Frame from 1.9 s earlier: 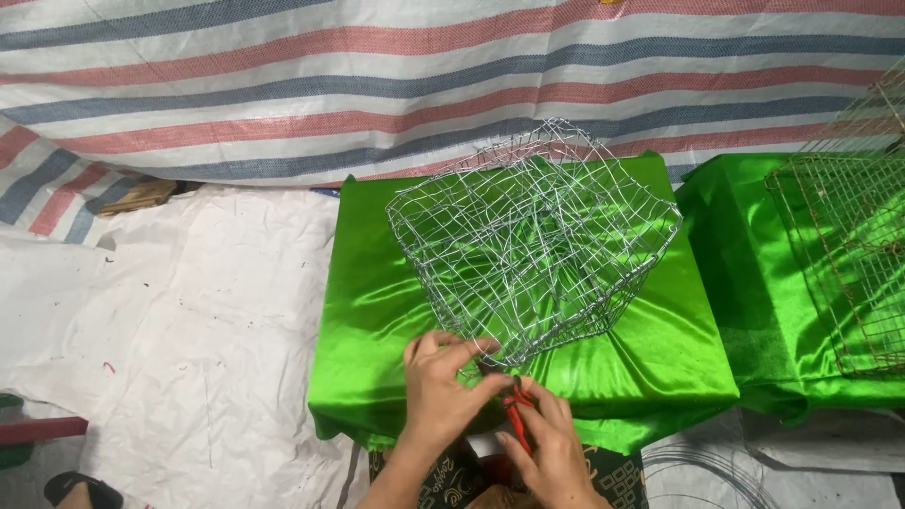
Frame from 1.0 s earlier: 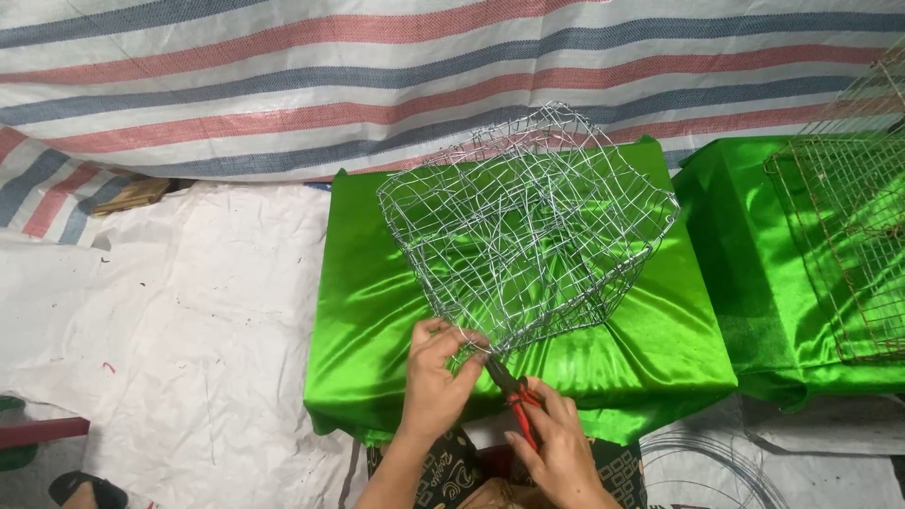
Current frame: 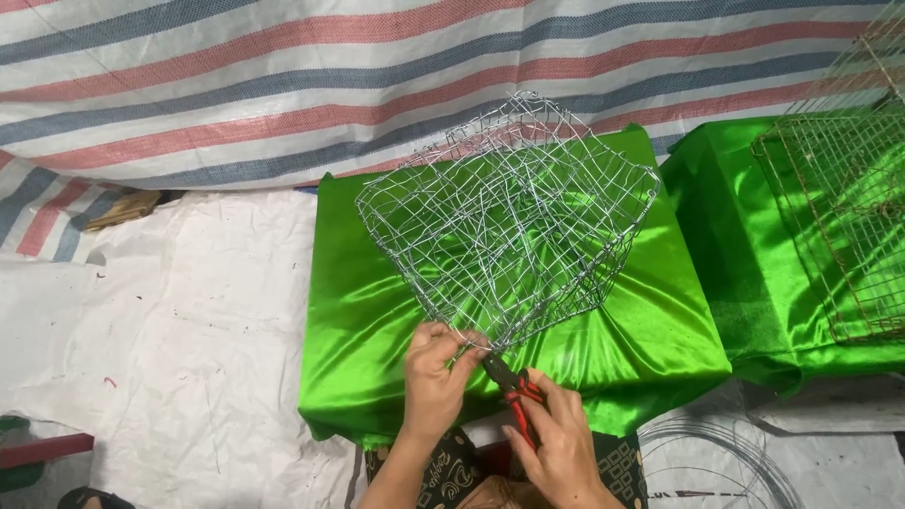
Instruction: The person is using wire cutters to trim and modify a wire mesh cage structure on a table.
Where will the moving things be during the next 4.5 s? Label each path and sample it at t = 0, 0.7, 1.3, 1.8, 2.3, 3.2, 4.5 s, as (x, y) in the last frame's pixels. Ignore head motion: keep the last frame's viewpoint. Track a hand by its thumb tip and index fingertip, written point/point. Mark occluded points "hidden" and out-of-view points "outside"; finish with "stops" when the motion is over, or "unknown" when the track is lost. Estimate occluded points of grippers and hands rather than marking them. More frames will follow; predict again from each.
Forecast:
red-handled wire cutters: (519, 396) (519, 398) (517, 406) (516, 405) (514, 397) (531, 385) (535, 381)
left hand: (481, 350)/(482, 340) (477, 352)/(478, 325) (492, 364)/(479, 335) (482, 358)/(478, 320) (476, 352)/(483, 335) (472, 353)/(479, 322) (473, 342)/(471, 319)
right hand: (505, 427)/(515, 391) (508, 434)/(508, 397) (508, 442)/(493, 416) (509, 442)/(495, 418) (508, 433)/(505, 400) (523, 407)/(526, 382) (526, 408)/(532, 377)

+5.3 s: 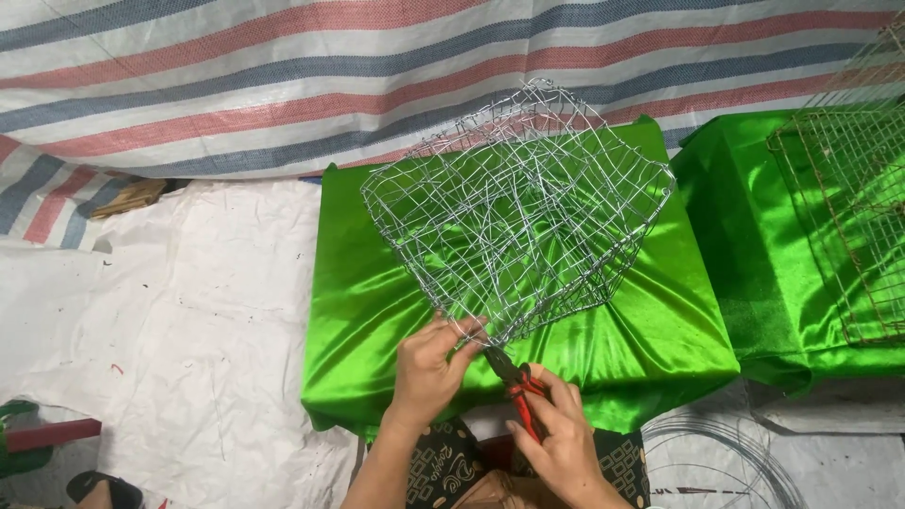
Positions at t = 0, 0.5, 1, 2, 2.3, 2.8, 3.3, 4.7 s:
red-handled wire cutters: (522, 389) (535, 380) (530, 383) (515, 410) (509, 402) (510, 399) (515, 400) (527, 385)
left hand: (483, 344)/(481, 321) (484, 342)/(484, 325) (473, 343)/(483, 318) (476, 339)/(485, 316) (477, 338)/(484, 316) (478, 338)/(483, 313) (480, 338)/(484, 318) (452, 339)/(477, 318)
right hand: (509, 422)/(514, 389) (530, 417)/(527, 376) (530, 423)/(523, 383) (530, 481)/(487, 408) (523, 466)/(479, 401) (506, 441)/(479, 403) (513, 444)/(517, 423) (514, 417)/(505, 401)

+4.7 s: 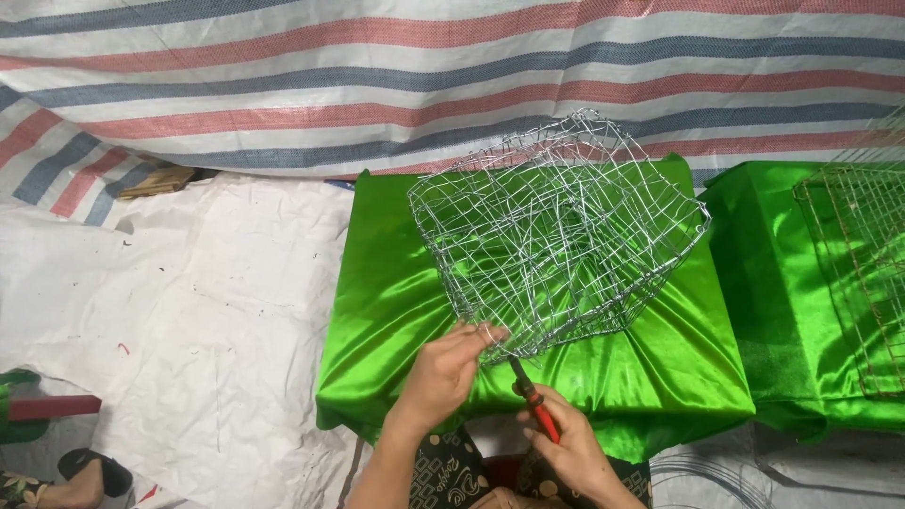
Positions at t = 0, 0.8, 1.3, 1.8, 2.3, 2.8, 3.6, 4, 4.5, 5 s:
silver wire mesh cage: (556, 236) (551, 236) (551, 235) (554, 235) (551, 222) (549, 242) (547, 238) (545, 236) (542, 237) (536, 240)
red-handled wire cutters: (536, 406) (645, 338) (647, 329) stops
left hand: (477, 350)/(504, 332) (510, 363)/(483, 358) (511, 356)/(491, 363) (509, 358)/(486, 369) (448, 332)/(433, 325) (449, 346)/(436, 331) (439, 328)/(431, 333) (443, 327)/(425, 314) (440, 325)/(422, 305) (437, 331)/(418, 293)
right hand: (525, 435)/(518, 418) (625, 347)/(653, 344) (690, 256)/(673, 238) (685, 256)/(671, 269) (679, 274)/(668, 286) (645, 308)/(640, 330) (644, 303)/(633, 320) (637, 304)/(623, 322) (628, 307)/(618, 318) (621, 331)/(635, 317)

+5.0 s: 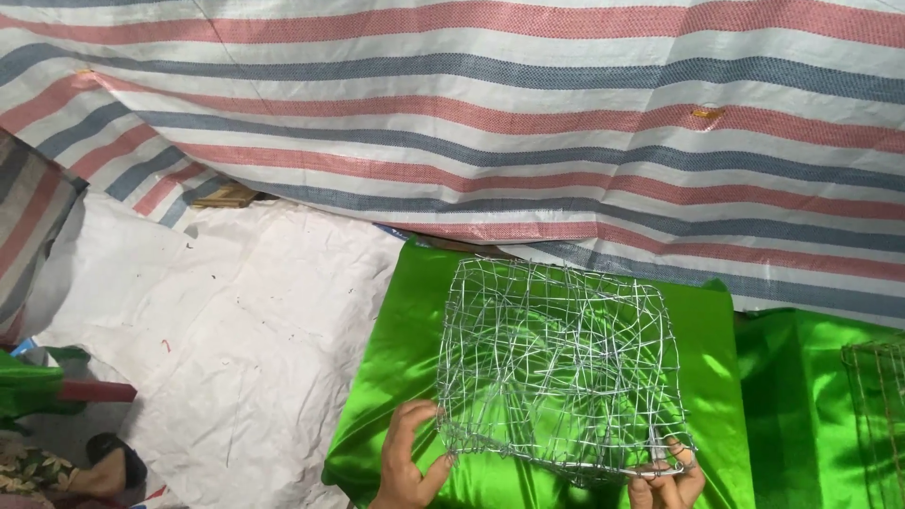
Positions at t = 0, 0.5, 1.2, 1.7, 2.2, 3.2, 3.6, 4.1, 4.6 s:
silver wire mesh cage: (561, 368) (562, 370) (567, 374) (573, 366) (573, 368) (569, 357) (557, 362) (560, 361) (563, 349)
left hand: (449, 454)/(437, 411) (455, 403)/(432, 343) (449, 414)/(433, 365) unknown
right hand: (635, 476)/(652, 462) (636, 472)/(639, 467) (643, 467)/(639, 474) (645, 462)/(641, 466) (646, 460)/(646, 462) (653, 432)/(644, 444) (632, 447)/(626, 454) (633, 444)/(626, 448) (655, 414)/(643, 426)

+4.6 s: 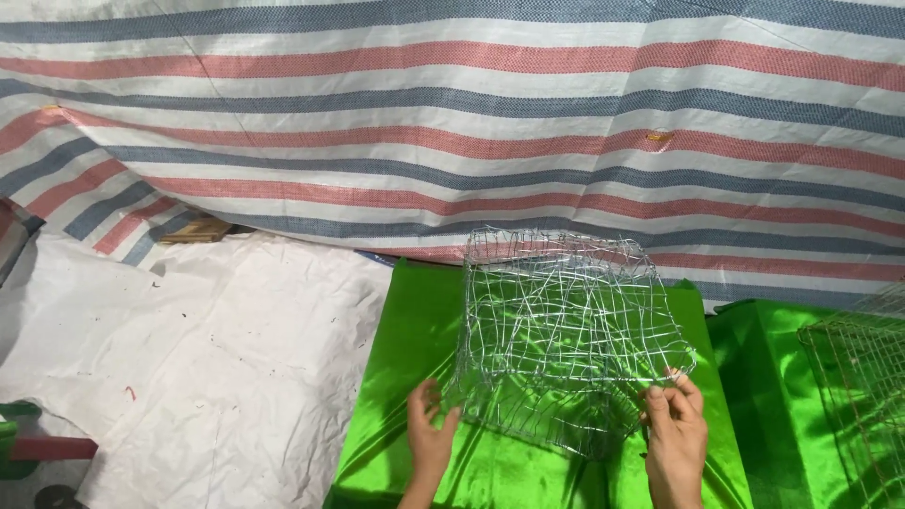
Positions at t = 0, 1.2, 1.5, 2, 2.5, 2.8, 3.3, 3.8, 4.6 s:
silver wire mesh cage: (566, 339) (567, 330) (568, 325) (573, 318) (567, 311) (583, 295) (547, 349) (544, 354) (544, 361)
left hand: (459, 408)/(432, 379) (462, 390)/(468, 402) (459, 386)/(469, 386) (464, 379)/(474, 388) (485, 358)/(458, 324) (499, 359)/(470, 318) (477, 394)/(451, 347) (478, 402)/(450, 355) (477, 414)/(448, 366)
right hand: (655, 388)/(646, 401) (659, 364)/(652, 379) (647, 377)/(664, 357) (616, 418)/(672, 402) (626, 381)/(642, 370) (649, 370)/(673, 359) (669, 412)/(663, 385) (644, 418)/(631, 413) (657, 433)/(648, 448)

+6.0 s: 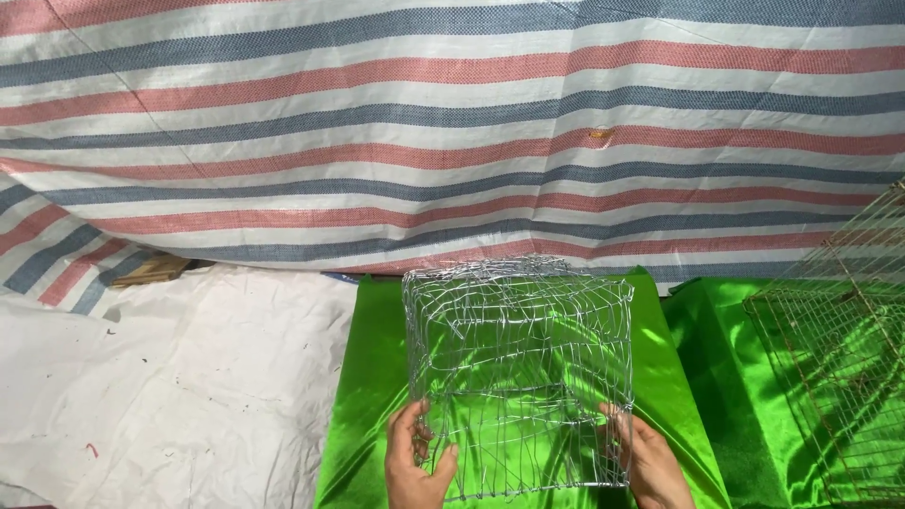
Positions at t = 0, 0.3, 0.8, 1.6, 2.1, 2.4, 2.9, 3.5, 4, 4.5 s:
left hand: (451, 447)/(420, 403) (452, 446)/(421, 402) (450, 448)/(421, 403) (452, 458)/(425, 414) (456, 470)/(429, 426) (460, 472)/(432, 432) (458, 472)/(430, 429) stops
right hand: (620, 420)/(604, 412) (619, 431)/(608, 415) (631, 436)/(608, 421) (633, 446)/(610, 430) (625, 443)/(613, 433) (624, 443)/(618, 430) (648, 452)/(623, 435) (599, 463)/(619, 434) (613, 454)/(615, 431) (584, 471)/(609, 456)

